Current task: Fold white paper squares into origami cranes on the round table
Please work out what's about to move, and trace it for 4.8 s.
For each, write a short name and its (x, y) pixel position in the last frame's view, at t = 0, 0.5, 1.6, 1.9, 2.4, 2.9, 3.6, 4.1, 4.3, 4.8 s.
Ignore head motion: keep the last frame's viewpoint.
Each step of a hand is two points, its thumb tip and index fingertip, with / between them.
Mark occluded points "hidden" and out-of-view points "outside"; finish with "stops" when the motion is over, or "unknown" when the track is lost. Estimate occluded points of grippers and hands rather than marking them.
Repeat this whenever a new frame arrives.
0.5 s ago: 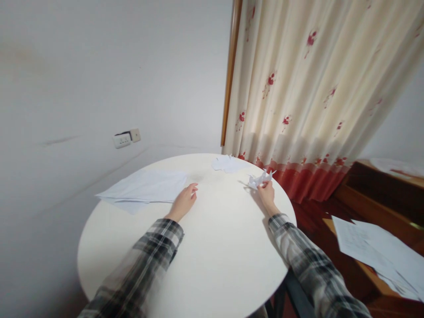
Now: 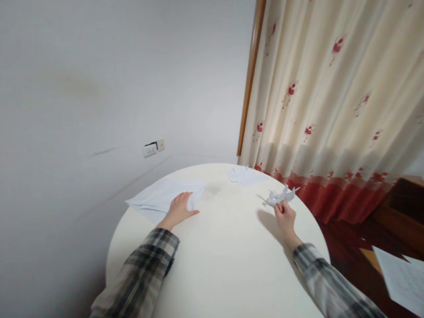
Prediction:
creased white paper square: (176, 193) (178, 194) (229, 220) (231, 216) (231, 219) (231, 218) (223, 206) (224, 207) (231, 207) (233, 220)
left hand: (197, 211)/(192, 194) (190, 207)/(190, 202) (232, 236)/(235, 238) (234, 233)/(235, 218) (222, 217)/(215, 204) (221, 218)/(216, 201) (207, 204)/(202, 196) (211, 204)/(201, 195) (208, 200)/(208, 194) (219, 217)/(218, 210)
right hand: (277, 206)/(282, 214) (264, 216)/(270, 222) (245, 236)/(238, 215) (242, 241)/(235, 220) (243, 233)/(236, 218) (243, 223)/(245, 208) (250, 205)/(255, 198) (242, 213)/(239, 207) (246, 213)/(246, 203) (249, 214)/(247, 210)

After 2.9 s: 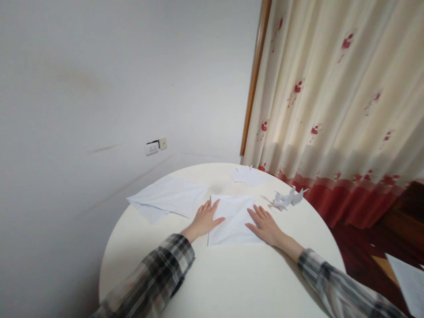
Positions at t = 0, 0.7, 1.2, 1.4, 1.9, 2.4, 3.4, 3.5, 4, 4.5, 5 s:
creased white paper square: (234, 219) (225, 206) (227, 207) (234, 208) (236, 221) (236, 225) (232, 229) (233, 230) (234, 233) (236, 234) (232, 234)
left hand: (223, 219)/(218, 201) (209, 204)/(204, 195) (213, 203)/(202, 194) (210, 200)/(210, 193) (221, 217)/(220, 211) (217, 216)/(217, 213) (207, 214)/(216, 219) (210, 212)/(216, 219) (229, 226)/(224, 213) (238, 234)/(241, 221) (226, 220)/(223, 207)
right hand: (247, 224)/(249, 209) (254, 206)/(259, 198) (246, 213)/(242, 207) (250, 214)/(249, 204) (253, 215)/(251, 210) (254, 219)/(252, 217) (258, 224)/(249, 225) (258, 224)/(248, 225) (257, 230)/(244, 227) (254, 232)/(244, 233) (254, 232)/(244, 231)

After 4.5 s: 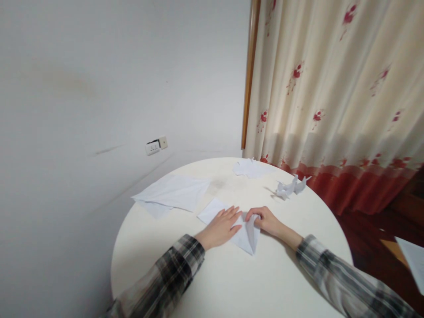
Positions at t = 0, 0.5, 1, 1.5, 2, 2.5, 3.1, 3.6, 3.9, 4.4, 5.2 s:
creased white paper square: (238, 225) (234, 226) (237, 224) (240, 224) (238, 223) (241, 225) (239, 218) (237, 217) (234, 219) stops
left hand: (240, 225)/(244, 213) (229, 212)/(225, 200) (227, 213)/(236, 209) (239, 224)/(242, 212) (241, 222)/(238, 207) (238, 223)/(241, 212) (237, 222)/(237, 209) (239, 224)/(236, 208) (232, 217)/(235, 208) (229, 215)/(234, 207) (237, 224)/(235, 207)
right hand: (257, 222)/(247, 224) (257, 222)/(246, 222) (259, 212)/(251, 218) (250, 214)/(246, 211) (242, 221)/(239, 208) (249, 213)/(252, 205) (251, 212)/(255, 206) (247, 219)/(242, 203) (245, 228)/(236, 217) (244, 229)/(235, 225) (245, 233)/(237, 228)

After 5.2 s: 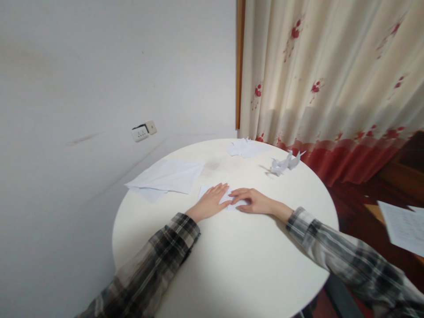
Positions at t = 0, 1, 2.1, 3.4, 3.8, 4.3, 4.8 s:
left hand: (231, 202)/(229, 187) (233, 207)/(231, 188) (235, 210)/(232, 190) unknown
right hand: (239, 209)/(232, 206) (239, 208)/(232, 200) (256, 211)/(241, 191) (255, 213)/(242, 188) (257, 213)/(243, 188) (257, 214)/(242, 189) (250, 202)/(242, 189)

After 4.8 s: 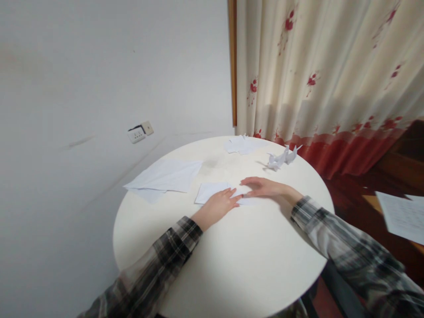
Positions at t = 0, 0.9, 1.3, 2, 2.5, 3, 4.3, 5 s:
creased white paper square: (226, 192) (227, 185) (231, 181) (251, 207) (249, 204) (248, 201) (237, 198) (236, 198)
left hand: (239, 206)/(242, 196) (229, 198)/(242, 191) (224, 188)/(227, 178) (234, 200)/(241, 193) (232, 203)/(234, 203) (232, 204)/(239, 198) (230, 197)/(233, 187) (237, 204)/(233, 188)
right hand: (248, 197)/(240, 185) (248, 188)/(243, 176) (247, 182)/(248, 185) (244, 191)/(244, 188) (249, 193)/(248, 184) (249, 186)/(247, 176) (249, 202)/(240, 201) (243, 197)/(237, 191)

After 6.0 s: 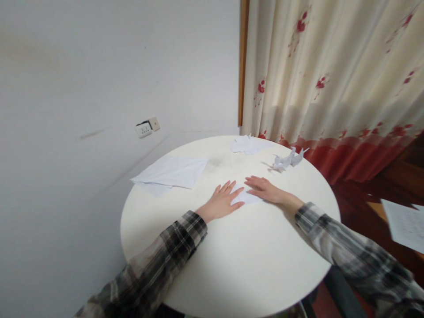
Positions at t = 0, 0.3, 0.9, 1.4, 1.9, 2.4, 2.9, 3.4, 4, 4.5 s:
creased white paper square: (243, 194) (242, 196) (243, 194) (243, 193) (241, 196) (238, 187) (234, 188) (235, 191) (239, 190) (248, 189)
left hand: (242, 204)/(243, 189) (246, 207)/(244, 188) (245, 202)/(243, 190) (236, 197)/(245, 182) (228, 194)/(241, 183) (222, 191)/(235, 180) (225, 187)/(233, 175) (228, 187)/(231, 178) (227, 186)/(233, 180) (237, 185)/(243, 180)
right hand: (250, 193)/(244, 184) (245, 190)/(239, 182) (245, 188)/(239, 183) (245, 188)/(240, 182) (244, 189)/(239, 186) (248, 179)/(241, 177) (237, 188)/(234, 179) (246, 186)/(239, 177) (252, 184)/(244, 176) (257, 180)/(250, 174)

